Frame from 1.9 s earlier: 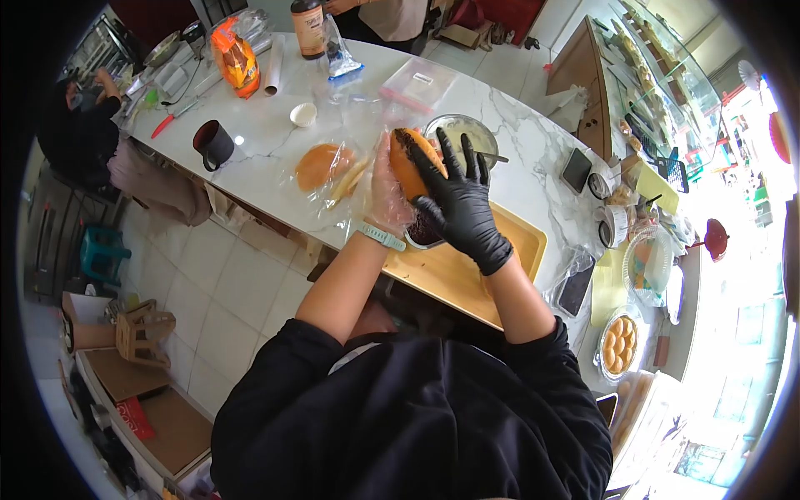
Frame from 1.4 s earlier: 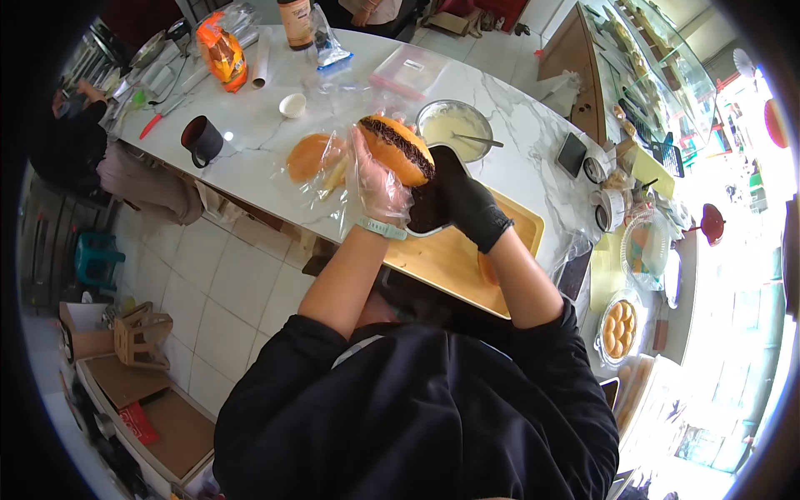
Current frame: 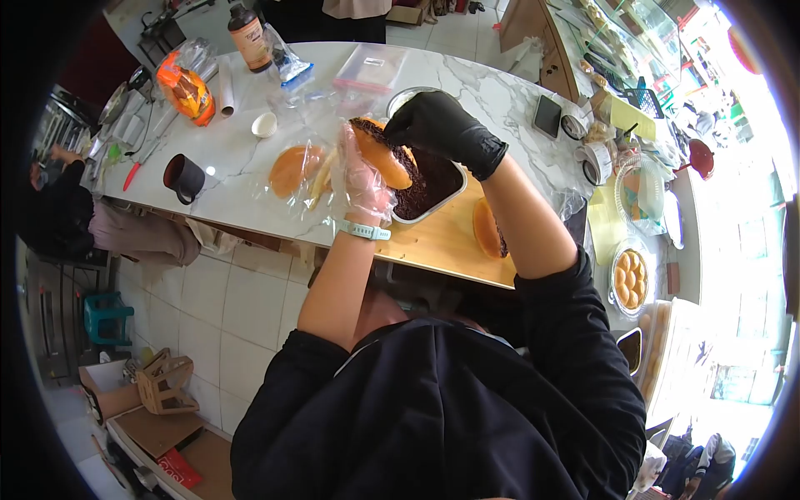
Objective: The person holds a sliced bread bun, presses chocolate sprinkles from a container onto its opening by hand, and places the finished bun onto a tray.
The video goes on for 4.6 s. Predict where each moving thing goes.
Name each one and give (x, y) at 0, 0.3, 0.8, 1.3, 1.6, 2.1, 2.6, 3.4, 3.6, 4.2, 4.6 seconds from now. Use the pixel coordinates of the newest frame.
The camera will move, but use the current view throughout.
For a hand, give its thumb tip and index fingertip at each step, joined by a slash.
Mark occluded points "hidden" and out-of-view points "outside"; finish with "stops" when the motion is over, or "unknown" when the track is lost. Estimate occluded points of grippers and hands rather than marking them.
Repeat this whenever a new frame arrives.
left hand: (339, 132)/(363, 121) (347, 124)/(376, 116) (348, 123)/(375, 120) (344, 126)/(379, 120) (345, 126)/(377, 116) (355, 125)/(382, 108) (353, 121)/(382, 115) (344, 121)/(373, 119) (334, 128)/(363, 117) (337, 128)/(361, 120) (340, 129)/(363, 121)
right hand: (393, 136)/(388, 136) (380, 127)/(376, 119) (403, 137)/(391, 131) (388, 174)/(373, 145) (387, 164)/(374, 130) (387, 151)/(371, 120) (405, 178)/(378, 133) (424, 199)/(399, 157) (430, 185)/(415, 155) (430, 156)/(425, 148) (416, 146)/(410, 136)

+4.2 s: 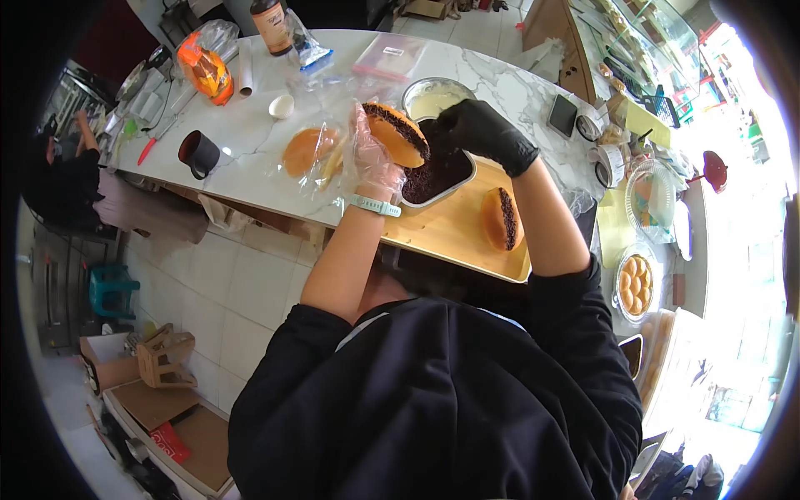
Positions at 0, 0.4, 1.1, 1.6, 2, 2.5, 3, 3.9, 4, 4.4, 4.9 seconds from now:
bread bun with chocolate sprinkles: (395, 135) (399, 137) (407, 140) (408, 140) (410, 143) (414, 145) (413, 142) (404, 137) (404, 136) (407, 141) (411, 143)
left hand: (351, 111)/(376, 105) (354, 111)/(377, 105) (366, 113)/(382, 103) (365, 110)/(391, 105) (370, 107)/(403, 103) (369, 104)/(404, 103) (371, 112)/(396, 103) (367, 112)/(403, 103) (371, 108)/(407, 99) (367, 106)/(404, 97) (367, 105)/(413, 97)
right hand: (441, 143)/(436, 134) (427, 132)/(421, 122) (417, 130)/(416, 120) (405, 118)/(402, 110) (400, 112)/(392, 107) (403, 113)/(393, 107) (425, 120)/(413, 117) (402, 147)/(389, 113) (399, 149)/(388, 115) (407, 149)/(398, 117) (409, 147)/(402, 112)

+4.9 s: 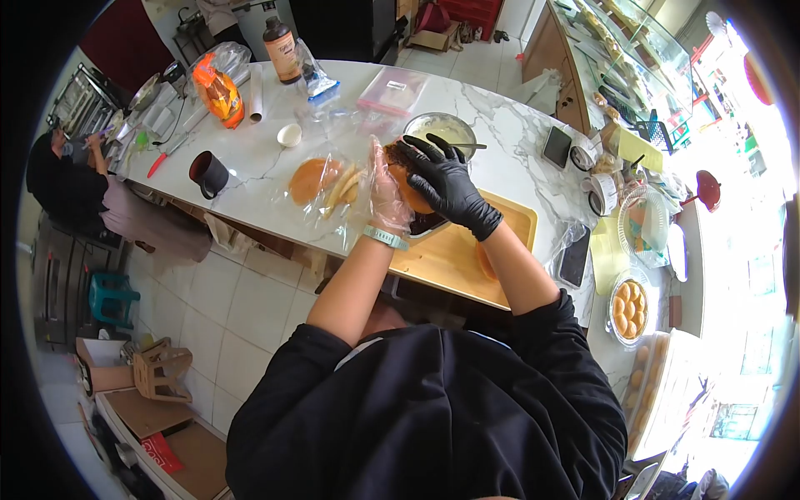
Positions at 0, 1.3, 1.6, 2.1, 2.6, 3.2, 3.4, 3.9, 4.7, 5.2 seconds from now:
left hand: (370, 141)/(413, 133) (363, 146)/(405, 136) (366, 146)/(407, 136) (375, 141)/(411, 134) (377, 142)/(413, 135) (370, 145)/(402, 142) (364, 147)/(396, 140) (377, 143)/(407, 142) (374, 142)/(407, 137) (378, 139)/(410, 135)
right hand: (408, 181)/(402, 148) (401, 184)/(395, 147) (383, 202)/(380, 158) (406, 171)/(400, 145) (404, 180)/(398, 143) (447, 153)/(434, 138) (445, 171)/(440, 172) (446, 186)/(434, 171) (397, 208)/(408, 153) (408, 197)/(420, 146)

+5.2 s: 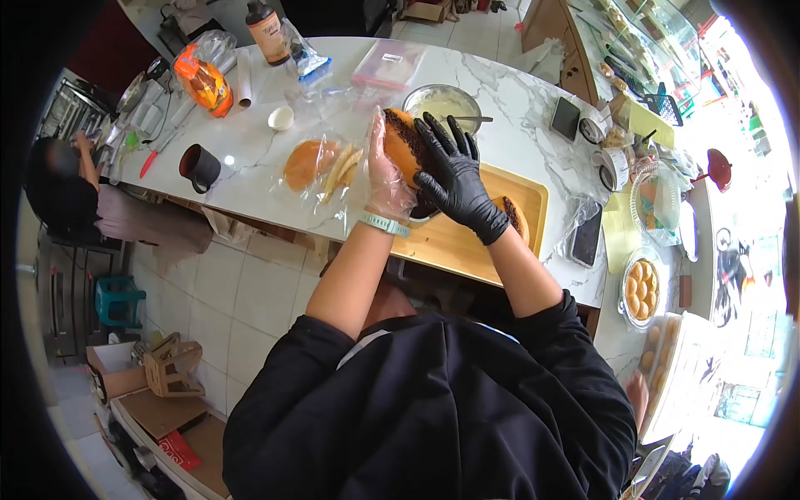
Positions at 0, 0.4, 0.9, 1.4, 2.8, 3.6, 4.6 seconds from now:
left hand: (374, 118)/(410, 111) (375, 119)/(413, 114) (372, 119)/(412, 113) (375, 119)/(409, 110) (381, 116)/(417, 119) (358, 131)/(390, 122) (365, 131)/(400, 124)
right hand: (411, 179)/(421, 122) (398, 194)/(407, 128) (398, 190)/(406, 127) (407, 169)/(408, 116) (407, 129)/(411, 122) (433, 143)/(422, 140) (436, 182)/(425, 136)

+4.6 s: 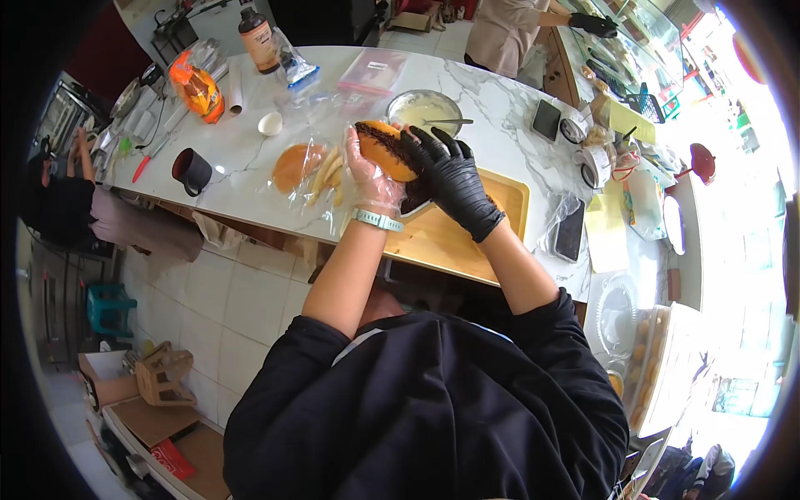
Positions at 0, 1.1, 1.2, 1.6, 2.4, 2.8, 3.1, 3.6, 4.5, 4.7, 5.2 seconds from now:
right hand: (417, 179)/(406, 135) (415, 157)/(404, 133) (406, 160)/(396, 132) (388, 175)/(381, 133) (390, 148)/(376, 123) (399, 137)/(392, 125) (395, 177)/(383, 145) (399, 154)/(396, 119) (404, 209)/(398, 164) (404, 205)/(399, 161) (403, 203)/(400, 155)

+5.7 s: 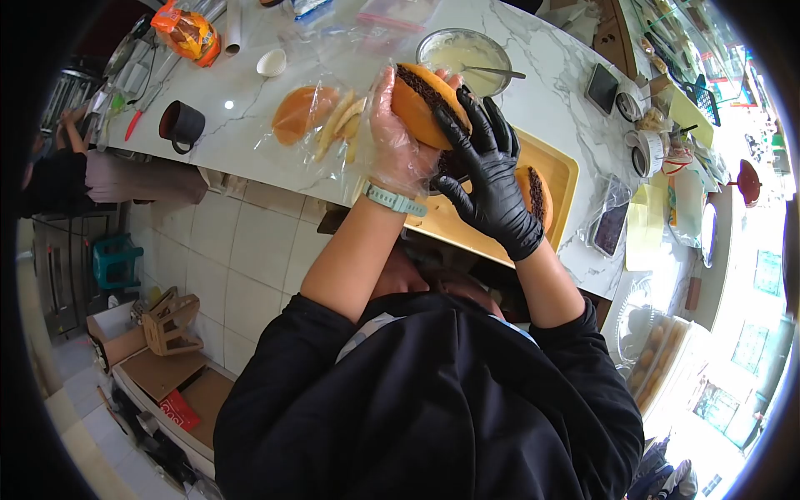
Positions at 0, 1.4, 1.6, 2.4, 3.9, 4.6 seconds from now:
right hand: (430, 182)/(439, 114) (485, 85)/(477, 61) (486, 83)/(475, 61) (488, 85)/(469, 64) (473, 100)/(485, 76) (486, 93)/(484, 73)

